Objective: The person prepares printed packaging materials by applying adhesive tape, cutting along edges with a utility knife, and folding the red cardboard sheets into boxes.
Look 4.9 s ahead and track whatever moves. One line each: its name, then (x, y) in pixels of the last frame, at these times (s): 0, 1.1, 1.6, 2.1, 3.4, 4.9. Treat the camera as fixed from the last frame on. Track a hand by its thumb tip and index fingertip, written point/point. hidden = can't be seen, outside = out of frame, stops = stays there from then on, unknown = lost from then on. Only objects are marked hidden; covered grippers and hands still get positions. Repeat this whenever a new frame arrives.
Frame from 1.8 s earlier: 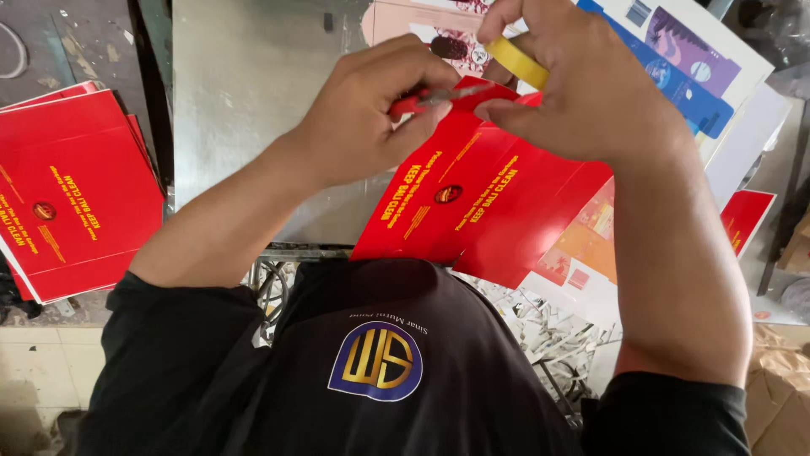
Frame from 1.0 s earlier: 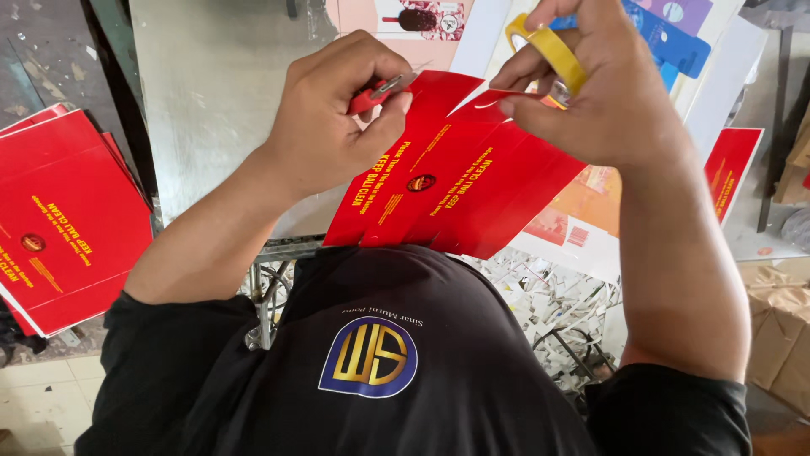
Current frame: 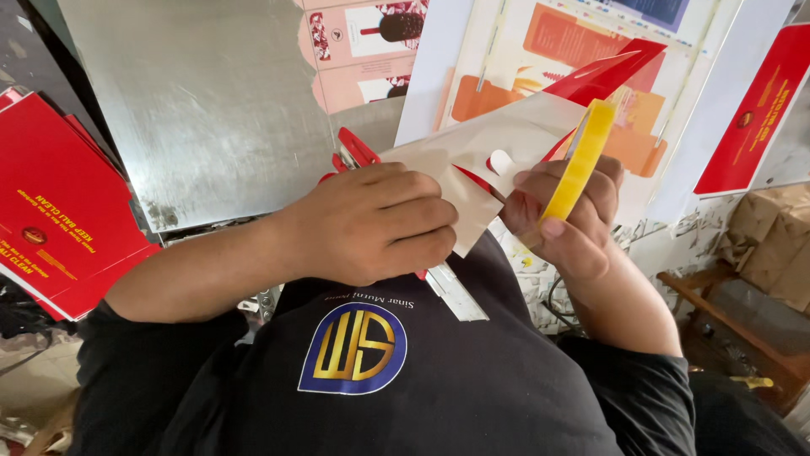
yellow tape roll: (577, 162) (556, 68) (545, 51) (582, 84) (617, 110) outside
red utility knife: (437, 279) (266, 25) (464, 59) (484, 146) outside outside
red die-cut box blank: (500, 146) (464, 145) (456, 137) (442, 102) (481, 58) outside
left hand: (449, 229)/(443, 241) (308, 64)/(307, 47) (462, 73)/(473, 58) (479, 116)/(484, 114) outside outside
right hand: (519, 196)/(553, 232) (503, 74)/(565, 48) (508, 80)/(547, 31) (511, 122)/(573, 117) (636, 129)/(662, 92) outside

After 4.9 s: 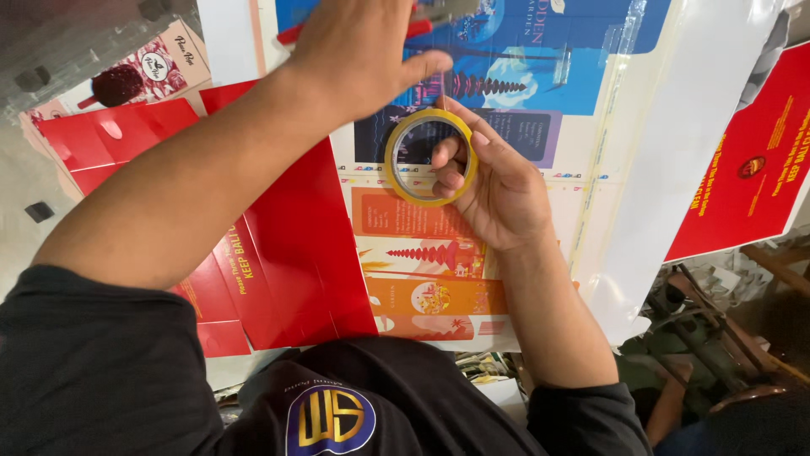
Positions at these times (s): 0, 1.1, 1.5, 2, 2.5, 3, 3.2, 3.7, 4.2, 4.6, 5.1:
yellow tape roll: (430, 156) (432, 155) (431, 154) (428, 161) (430, 157) (432, 150) (438, 157) (475, 203) (489, 350) (782, 219) (778, 185)
red utility knife: (411, 22) (430, 28) (411, 60) (414, 61) (413, 63) (413, 65) (402, 50) (390, 114) (441, 338) (419, 283) (314, 305)
left hand: (446, 71)/(417, 26) (449, 45)/(436, 28) (430, 75)/(400, 50) (450, 89)/(434, 81) (432, 23)/(400, 46) (420, 77)/(391, 63) (428, 67)/(385, 58) (450, 138)/(409, 112) (470, 324)/(465, 321) (428, 299)/(419, 284) (208, 249)/(145, 243)
right hand: (478, 146)/(444, 112) (477, 148)/(446, 112) (477, 147)/(445, 108) (469, 158)/(443, 115) (473, 153)/(444, 114) (473, 151)/(448, 111) (486, 161)/(464, 130) (469, 260)/(517, 198) (464, 424)/(516, 396) (728, 260)/outside (531, 258)/(586, 213)

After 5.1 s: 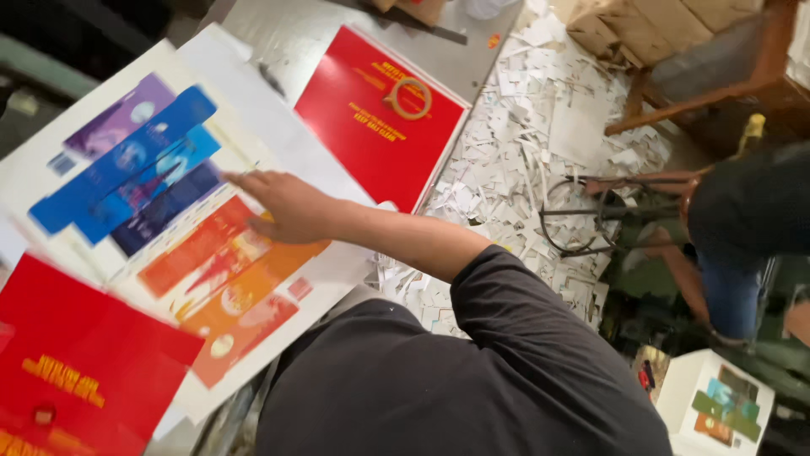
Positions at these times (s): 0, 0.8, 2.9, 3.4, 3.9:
red utility knife: (177, 370) outside outside outside outside
red die-cut box blank: (82, 367) (74, 397) outside stops
multicolour printed sheet with white backing sheets: (190, 222) (190, 222) (140, 335) (66, 389) (60, 418)
left hand: (116, 410)/(69, 443) outside outside unknown
right hand: (255, 224)/(234, 179) (178, 338)/(166, 272) outside/(179, 453) (204, 407)/(196, 375) outside/(173, 428)

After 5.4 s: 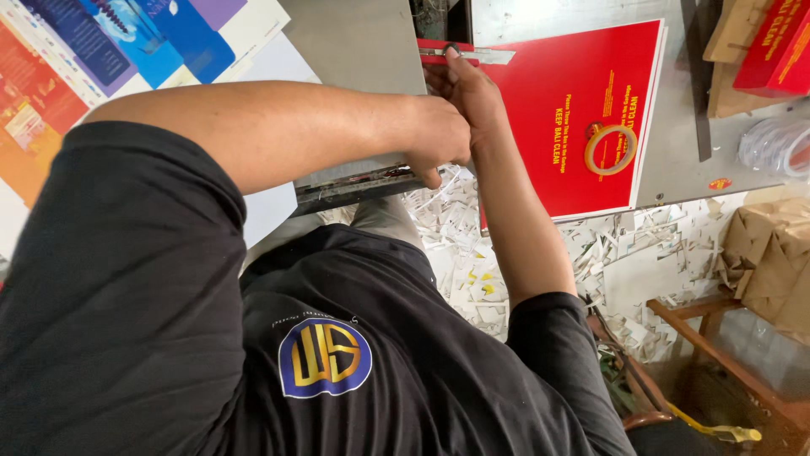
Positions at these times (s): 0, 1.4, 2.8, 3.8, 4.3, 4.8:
multicolour printed sheet with white backing sheets: (127, 70) (111, 225) (261, 309) (165, 226) (177, 206) (177, 207)
left hand: (434, 189)/(444, 173) (51, 317)/(63, 290) (124, 278)/(135, 255) (97, 237)/(92, 234) (108, 231)/(121, 220) (122, 224)/(121, 219)
right hand: (452, 57)/(434, 70) (301, 271)/(314, 252) (399, 417)/(394, 416) (247, 221)/(244, 222) (295, 212)/(272, 197) (277, 213)/(266, 202)

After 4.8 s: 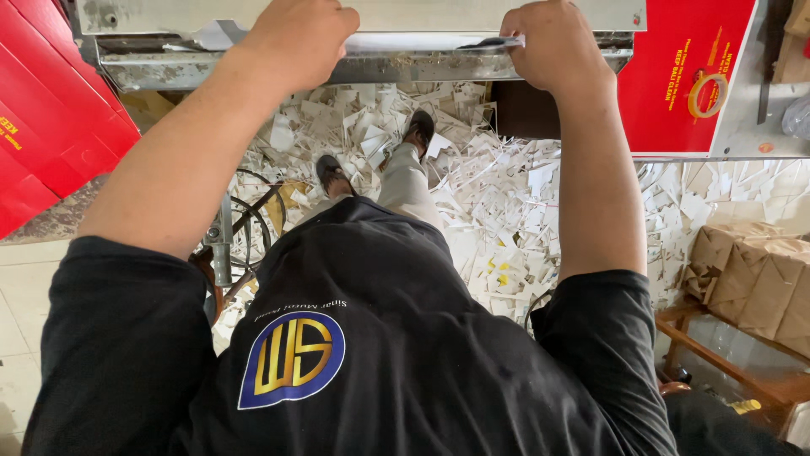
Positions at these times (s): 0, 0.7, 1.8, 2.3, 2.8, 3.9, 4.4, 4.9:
yellow tape roll: (707, 95) (707, 95) (707, 95) (707, 95) (707, 95) (722, 81) (754, 107) (765, 106)
red utility knife: hidden hidden hidden hidden hidden (759, 50) (793, 94) hidden
multicolour printed sheet with white backing sheets: (411, 42) (403, 43) (392, 47) (388, 54) (387, 56) hidden hidden hidden
left hand: (339, 54)/(337, 49) (343, 55)/(341, 46) (322, 62)/(341, 56) unknown
right hand: (523, 56)/(507, 49) (456, 35)/outside (481, 59)/(462, 48) (433, 94)/(459, 50) (427, 107)/(461, 55) (684, 78)/(716, 89) (720, 119)/(749, 116) (743, 106)/(756, 106)

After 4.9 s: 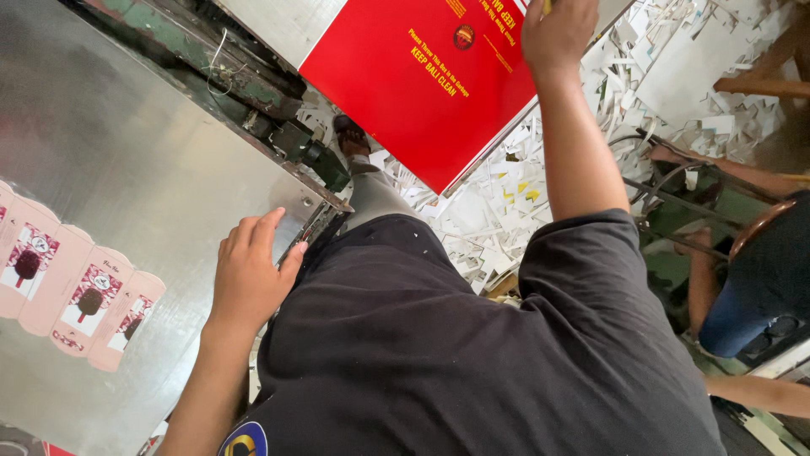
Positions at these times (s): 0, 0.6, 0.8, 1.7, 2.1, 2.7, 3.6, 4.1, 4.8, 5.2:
yellow tape roll: (544, 6) hidden hidden (516, 49) stops
red printed sheet with white border: (424, 76) (424, 76) (436, 136) (221, 179) (97, 291) (101, 299) (100, 297) (104, 287) (97, 304) (96, 301)
control lever with push buttons: hidden hidden hidden (245, 447) (245, 447) (245, 447) (261, 429) (280, 397) stops
left hand: (300, 254)/(282, 219) (287, 292)/(270, 260) (274, 327)/(257, 298) (257, 367)/(236, 344) (246, 386)/(217, 370) (247, 397)/(223, 386) (272, 429)/(282, 433) (295, 405)/(307, 394) stops
right hand: outside (424, 161)/(453, 135) (424, 177)/(442, 143) (331, 260)/(326, 213) (197, 265)/(170, 251) (181, 277)/(109, 253) (180, 285)/(108, 257) (182, 276)/(122, 232) (170, 298)/(69, 263) (176, 301)/(68, 248)

